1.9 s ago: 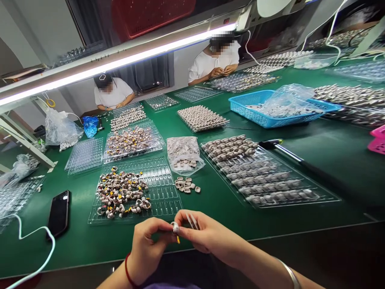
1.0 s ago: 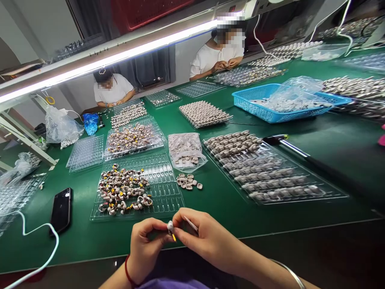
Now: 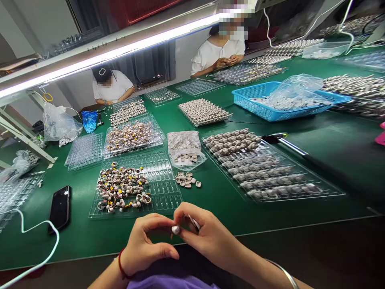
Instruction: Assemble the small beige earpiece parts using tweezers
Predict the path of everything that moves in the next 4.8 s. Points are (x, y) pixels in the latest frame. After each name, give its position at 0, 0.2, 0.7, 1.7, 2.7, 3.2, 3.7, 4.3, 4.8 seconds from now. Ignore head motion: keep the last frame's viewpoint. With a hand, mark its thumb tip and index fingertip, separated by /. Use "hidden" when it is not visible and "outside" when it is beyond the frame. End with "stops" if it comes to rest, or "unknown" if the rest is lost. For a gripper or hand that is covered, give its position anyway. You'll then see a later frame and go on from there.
white-tipped tweezers: (194, 222) (195, 225) (178, 214) (193, 226) (193, 228) (194, 227) (188, 247) (203, 241) (202, 252)
beige hooked earpiece: (176, 230) (174, 229) (166, 224) (167, 226) (167, 226) (166, 224) (172, 241) (181, 240) (177, 242)
left hand: (185, 260)/(179, 230) (178, 233)/(176, 227) (161, 225)/(168, 222) (164, 224)/(170, 222) (163, 226)/(168, 224) (162, 225)/(165, 224) (175, 244)/(164, 225) (172, 231)/(170, 234) (177, 244)/(169, 239)
right hand: (182, 230)/(179, 232) (176, 224)/(176, 231) (181, 219)/(166, 208) (178, 223)/(172, 228) (182, 227)/(172, 228) (187, 229)/(170, 225) (178, 234)/(173, 247) (185, 233)/(181, 245) (183, 236)/(176, 247)

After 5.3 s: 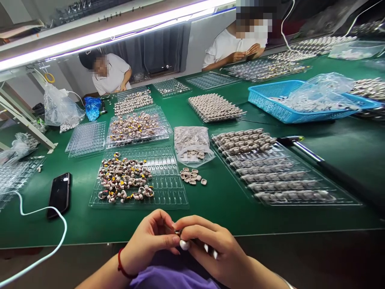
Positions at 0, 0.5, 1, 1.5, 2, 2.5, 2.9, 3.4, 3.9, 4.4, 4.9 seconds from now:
white-tipped tweezers: (211, 250) (201, 235) (182, 224) (180, 227) (180, 225) (180, 230) (179, 230) (216, 182) (217, 193) (212, 226) (208, 228)
beige hooked earpiece: (183, 242) (176, 232) (167, 222) (169, 224) (168, 223) (168, 225) (169, 225) (163, 217) (166, 216) (172, 223) (175, 226)
small beige cover shell: (203, 181) (203, 181) (203, 181) (203, 181) (203, 181) (203, 181) (203, 181) (203, 181) (197, 187) (180, 225) (180, 225)
left hand: (183, 240)/(171, 228) (178, 233)/(175, 222) (171, 226)/(165, 222) (170, 227)/(168, 225) (169, 226)/(169, 224) (173, 229)/(166, 226) (171, 229)/(166, 226) (165, 219)/(160, 217) (169, 218)/(163, 215) (177, 229)/(169, 222) (178, 230)/(173, 225)
right hand: (188, 238)/(182, 245) (183, 228)/(178, 220) (193, 231)/(177, 221) (191, 233)/(176, 222) (190, 232)/(177, 219) (191, 239)/(178, 225) (192, 241)/(179, 226) (205, 183)/(203, 179) (199, 187)/(194, 186) (182, 225)/(178, 223) (183, 224)/(177, 226)

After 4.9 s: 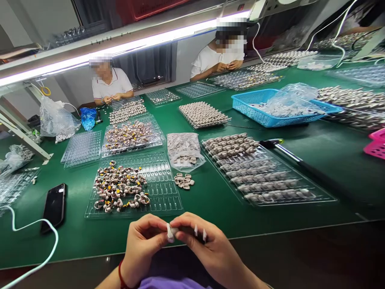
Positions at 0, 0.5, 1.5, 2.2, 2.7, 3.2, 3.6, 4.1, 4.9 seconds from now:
white-tipped tweezers: (200, 233) (198, 234) (197, 233) (204, 240) (195, 238) (208, 267) (207, 263) (203, 250) (269, 141)
beige hooked earpiece: (170, 233) (172, 228) (172, 230) (174, 236) (184, 244) (190, 262) (186, 254) (176, 237) (254, 143)
left hand: (174, 237)/(168, 232) (173, 237)/(168, 226) (173, 239)/(169, 233) (174, 239)/(173, 241) (175, 246)/(180, 245) (188, 271)/(187, 236) (184, 267)/(182, 228) (175, 233)/(171, 244) (159, 222)/(160, 223)
right hand: (177, 230)/(172, 233) (176, 228)/(173, 231) (172, 231)/(170, 237) (171, 238)/(182, 253) (177, 250)/(172, 253) (181, 252)/(178, 274) (183, 247)/(171, 239) (182, 241)/(168, 227) (254, 141)/(255, 144)

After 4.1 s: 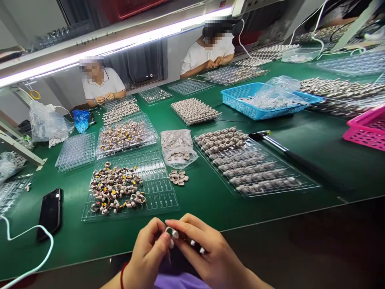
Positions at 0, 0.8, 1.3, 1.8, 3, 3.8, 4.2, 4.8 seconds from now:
white-tipped tweezers: (197, 246) (256, 135) (256, 135) (237, 140) (180, 196) (194, 221) (198, 224) (197, 236)
beige hooked earpiece: (171, 235) (243, 137) (247, 139) (228, 143) hidden hidden hidden hidden
beige hooked earpiece: hidden hidden hidden hidden (164, 206) (164, 222) (170, 229) (168, 227)
left hand: (170, 231)/(167, 243) (154, 221)/(156, 222) unknown
right hand: (177, 238)/(163, 226) (242, 136)/(244, 138) (246, 138)/(248, 134) (230, 141)/(232, 138) (160, 210)/(155, 201) (171, 225)/(163, 216) (173, 226)/(170, 222) (173, 228)/(170, 226)

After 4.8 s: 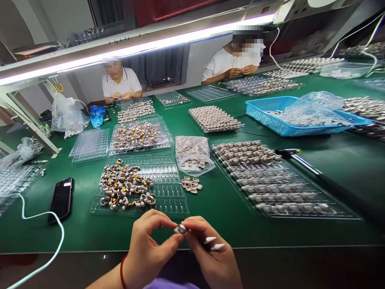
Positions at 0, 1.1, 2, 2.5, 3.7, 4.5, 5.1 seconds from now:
white-tipped tweezers: (212, 244) (215, 256) (221, 261) (215, 224) (195, 223) (206, 219) (199, 225)
beige hooked earpiece: (180, 230) (182, 234) (183, 244) (184, 226) (179, 218) (183, 223) (179, 225)
left hand: (180, 234)/(178, 232) (180, 239)/(188, 230) (185, 247)/(193, 243) (179, 225)/(180, 221) (168, 221)/(180, 217) (177, 225)/(180, 220) (176, 228)/(176, 227)
right hand: (185, 231)/(182, 229) (187, 238)/(183, 236) (186, 244)/(186, 255) (187, 219)/(181, 219) (182, 224)/(179, 224) (180, 229)/(183, 226) (178, 225)/(182, 234)

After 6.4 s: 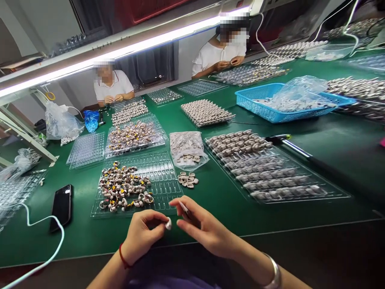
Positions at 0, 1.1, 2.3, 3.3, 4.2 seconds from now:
white-tipped tweezers: (185, 210) (183, 227) (192, 267) (198, 263) (202, 253)
beige hooked earpiece: (168, 224) (169, 225) (181, 248) (183, 242) (183, 242)
left hand: (168, 226)/(172, 224) (164, 225)/(170, 223) (184, 250)/(172, 226) (183, 241)/(172, 229) (183, 241)/(179, 226)
right hand: (179, 221)/(169, 209) (187, 236)/(174, 225) (183, 239)/(178, 247) (188, 237)/(184, 243) (184, 239)/(183, 242)

